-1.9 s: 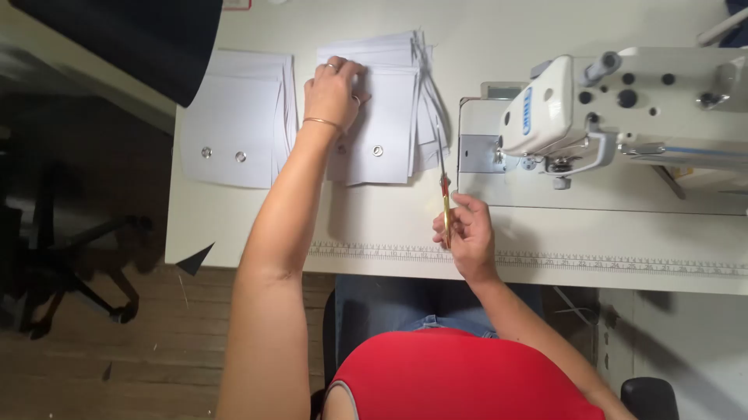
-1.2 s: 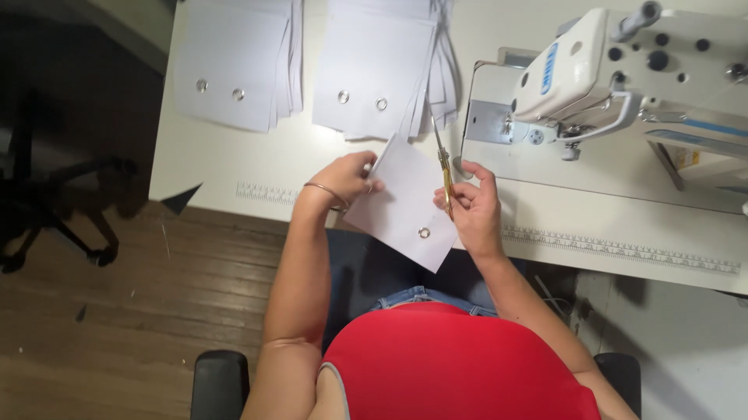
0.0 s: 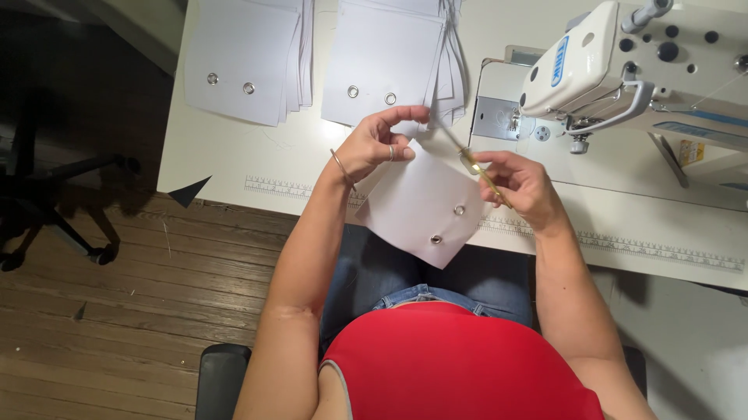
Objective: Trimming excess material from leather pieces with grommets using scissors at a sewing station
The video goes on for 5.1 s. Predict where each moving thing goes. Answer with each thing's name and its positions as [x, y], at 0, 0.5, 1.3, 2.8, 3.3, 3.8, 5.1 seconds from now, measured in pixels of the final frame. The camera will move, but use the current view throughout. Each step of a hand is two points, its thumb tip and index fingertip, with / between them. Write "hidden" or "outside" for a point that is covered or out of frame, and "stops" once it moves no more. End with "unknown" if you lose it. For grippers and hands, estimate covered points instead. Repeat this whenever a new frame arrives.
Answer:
gold-handled scissors: [466, 156] [441, 145] [466, 140] [468, 135] [474, 147] [481, 157] [451, 166]
white piece with two grommets: [422, 203] [407, 192] [275, 126] [249, 47] stops
white piece with two grommets: [381, 64] [381, 64] [381, 64] [399, 89] [398, 126] [412, 151] [384, 191]
left hand: [413, 155]/[422, 116] [308, 133]/[306, 146] [246, 80]/[245, 68] [379, 48]/[391, 50] [380, 89]/[390, 68] [409, 81]/[441, 90] [398, 148]/[427, 102]
right hand: [479, 196]/[474, 158] [449, 186]/[452, 156] [462, 174]/[473, 157] [461, 175]/[476, 150] [469, 181]/[482, 158] [475, 195]/[493, 166] [473, 210]/[463, 170]

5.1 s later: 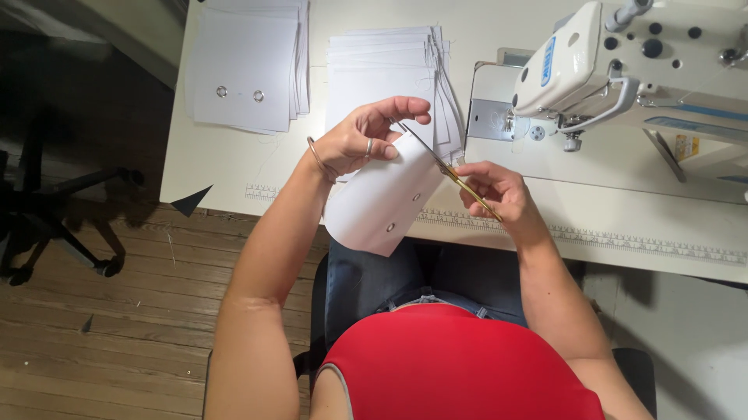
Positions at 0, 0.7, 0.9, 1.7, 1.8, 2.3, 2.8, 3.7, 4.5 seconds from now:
gold-handled scissors: [448, 170] [455, 164] [457, 165] [453, 160] [452, 162] [457, 161] [442, 161] [462, 158] [456, 138]
white piece with two grommets: [381, 196] [356, 190] [304, 147] [236, 92] [229, 84] [252, 48] stops
white piece with two grommets: [380, 91] [380, 91] [380, 91] [380, 91] [380, 91] [380, 91] [412, 112] [414, 138] [395, 166]
left hand: [394, 154]/[421, 108] [357, 141]/[386, 77] [293, 98]/[308, 67] [227, 36]/[257, 42] [227, 20]/[252, 29] [360, 50]/[373, 43] [387, 86]/[391, 82] [409, 102]/[408, 91] [413, 115]/[418, 115]
right hand: [470, 212]/[459, 173] [465, 206]/[463, 172] [464, 207]/[465, 173] [460, 202]/[461, 169] [458, 204]/[460, 171] [462, 200]/[463, 168] [451, 196]/[446, 163] [466, 187]/[470, 162] [455, 180]/[463, 143]

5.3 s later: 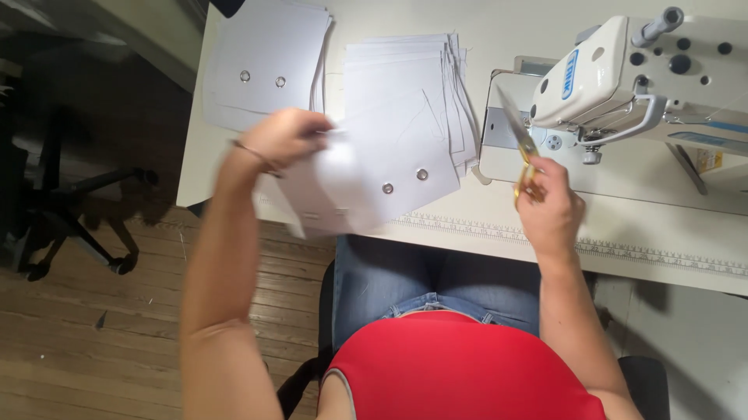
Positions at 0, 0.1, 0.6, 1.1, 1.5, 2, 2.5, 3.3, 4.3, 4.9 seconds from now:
gold-handled scissors: [527, 149] [542, 157] [539, 169] [532, 170] [471, 93] [482, 75] [508, 210] [482, 199] [526, 181] [528, 181]
white piece with two grommets: [325, 187] [245, 150] [277, 48] [282, 54] [282, 54] [282, 54] [282, 54] [282, 54] [282, 54] hidden
white piece with two grommets: [400, 155] [400, 155] [400, 155] [406, 154] [422, 180] [415, 215] [415, 216] [406, 228] [251, 120] [273, 68]
left hand: [323, 149]/[329, 137] [258, 119]/[282, 120] [273, 9]/[305, 8] [400, 112]/[402, 90] [431, 146]/[428, 135] [404, 182]/[447, 168] [426, 171]/[449, 143] [434, 198]/[462, 139] [253, 63]/[280, 79] [282, 43]/[321, 30]
right hand: [518, 182]/[535, 158] [534, 192]/[550, 169] [538, 205]/[542, 183] [524, 199]/[543, 175] [453, 137]/[499, 86] [466, 129]/[500, 83] [526, 259]/[522, 216] [501, 249]/[496, 205] [536, 223]/[532, 193] [535, 222]/[528, 198]

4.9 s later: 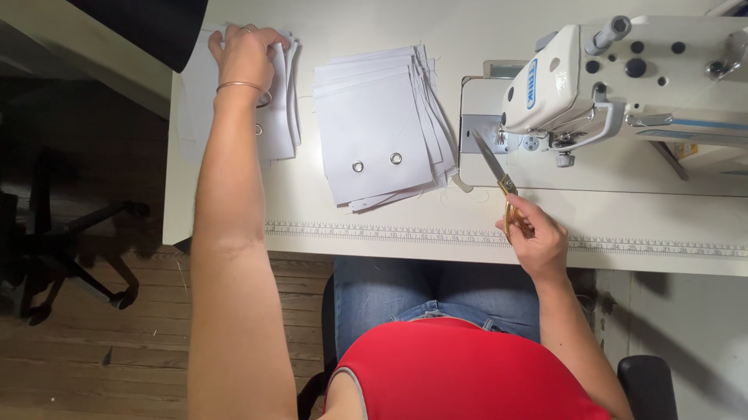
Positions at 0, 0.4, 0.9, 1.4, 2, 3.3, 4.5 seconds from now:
gold-handled scissors: [506, 184] [505, 185] [468, 165] [476, 116] [488, 225] [473, 199] [475, 189]
white piece with two grommets: [372, 138] [381, 133] [410, 207] [400, 300] [366, 310] [262, 204] [253, 106]
left hand: [248, 72]/[286, 55] [377, 94]/[380, 68] [391, 138]/[405, 120] [409, 198]/[416, 170] [398, 251]/[426, 183] [246, 156]/[266, 146] [277, 75]/[300, 83]
right hand: [518, 224]/[508, 201] [517, 223]/[508, 200] [467, 204]/[486, 165] [441, 171]/[482, 121] [515, 284]/[503, 232] [481, 242]/[484, 207] [488, 225]/[485, 203]

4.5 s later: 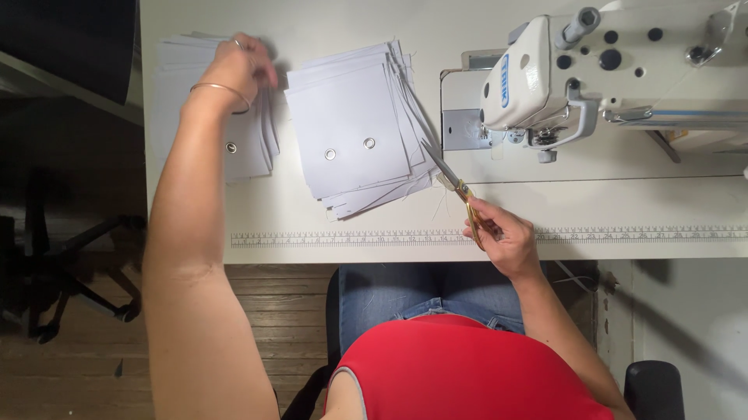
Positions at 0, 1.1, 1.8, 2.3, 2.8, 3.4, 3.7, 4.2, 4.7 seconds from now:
gold-handled scissors: [460, 189] [468, 186] [466, 186] [476, 192] [490, 184] [482, 178] [483, 178] [481, 187] [474, 223]
white piece with two grommets: [348, 128] [348, 128] [355, 125] [373, 199] [223, 170] [209, 119] stops
white piece with two grommets: hidden hidden hidden [349, 118] [349, 118] [349, 118] [352, 119] [386, 208] [373, 283]
left hand: [249, 85]/[273, 91] [206, 54]/[235, 46] [374, 95]/[369, 62] [360, 145]/[379, 131] [201, 127]/[252, 122] [352, 81]/[360, 47] [365, 63]/[370, 62] [368, 154]/[396, 143] [400, 236]/[434, 181]
right hand: [476, 224]/[471, 203] [480, 224]/[476, 201] [477, 224]/[475, 202] [482, 232]/[490, 189] [486, 221]/[495, 194] [488, 217]/[488, 192] [488, 220]/[490, 194] [480, 231]/[489, 198] [503, 272]/[484, 222]

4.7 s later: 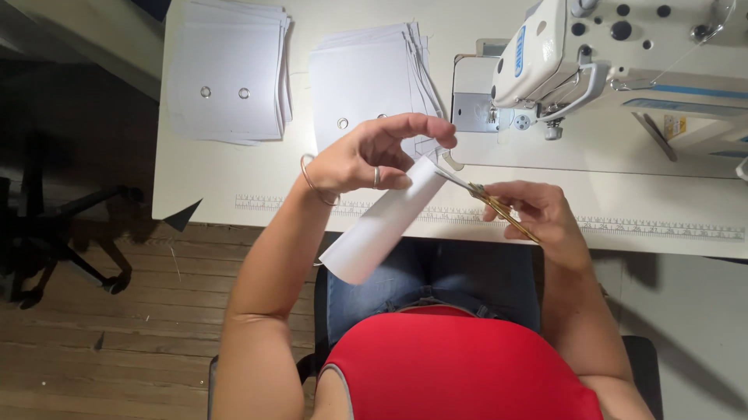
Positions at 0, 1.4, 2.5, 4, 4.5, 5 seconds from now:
gold-handled scissors: [477, 190] [480, 173] [486, 168] [500, 164] [499, 167] [466, 130]
white piece with two grommets: [380, 222] [224, 81] [231, 76] hidden hidden hidden
white piece with two grommets: [360, 93] [360, 93] [379, 121] [235, 76] [232, 83] [232, 83]
white piece with two grommets: hidden hidden hidden [366, 103] [376, 103] [399, 161]
left hand: [409, 181]/[446, 130] [243, 43]/[257, 51] [392, 72]/[398, 68] [274, 17]/outside [349, 50]/[355, 47] [380, 115]/[384, 112]
right hand: [501, 238]/[487, 191] [491, 212]/[489, 185] [490, 206]/[496, 178] [507, 203]/[506, 177] [509, 207]/[504, 180] [454, 185]/[475, 134]

